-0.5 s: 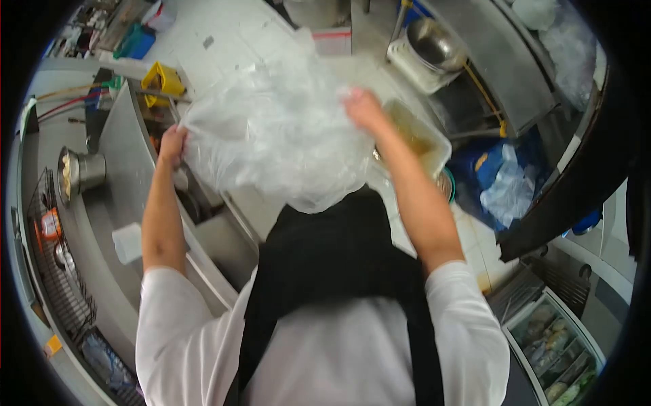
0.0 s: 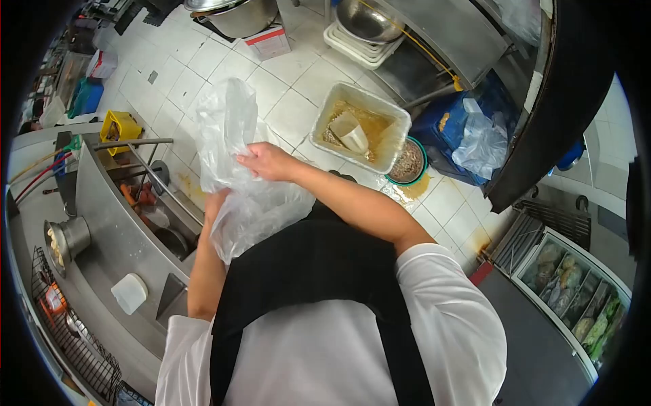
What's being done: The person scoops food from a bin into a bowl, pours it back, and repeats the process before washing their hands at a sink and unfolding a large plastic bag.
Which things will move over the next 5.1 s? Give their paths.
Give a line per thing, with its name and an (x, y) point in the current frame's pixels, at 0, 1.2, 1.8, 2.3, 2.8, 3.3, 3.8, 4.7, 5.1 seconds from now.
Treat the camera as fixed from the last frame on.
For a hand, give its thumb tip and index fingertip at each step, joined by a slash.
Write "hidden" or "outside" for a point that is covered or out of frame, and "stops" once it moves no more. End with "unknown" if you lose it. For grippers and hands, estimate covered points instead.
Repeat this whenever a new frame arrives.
large clear plastic bag: (244, 175) (247, 140) (271, 101) (269, 153) (296, 187) (289, 220) (305, 250) (302, 263) (305, 242)
left hand: (220, 190)/(216, 180) (216, 129)/(217, 131) (233, 99)/(233, 95) (243, 176)/(243, 178) (279, 248)/(282, 240) (253, 269)/(260, 257) (219, 292)/(226, 280) (298, 282)/(287, 267) (270, 271)/(274, 262)
right hand: (240, 154)/(244, 157) (290, 135)/(292, 137) (288, 110)/(290, 111) (284, 175)/(291, 178) (327, 222)/(329, 223) (338, 246)/(340, 250) (421, 220)/(422, 205) (333, 227)/(321, 242) (348, 221)/(346, 217)

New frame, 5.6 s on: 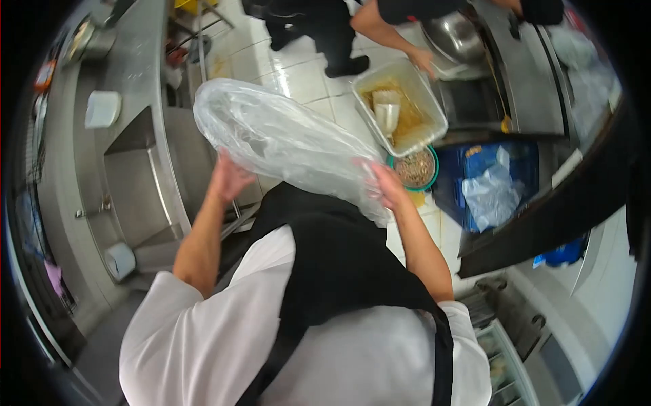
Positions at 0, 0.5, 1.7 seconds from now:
large clear plastic bag: (290, 144) (321, 139) (350, 147)
left hand: (230, 144)/(244, 143) (211, 99)/(226, 101) (283, 112)/(292, 112)
right hand: (368, 162)/(359, 163) (406, 178)/(403, 177) (379, 212)/(381, 207)

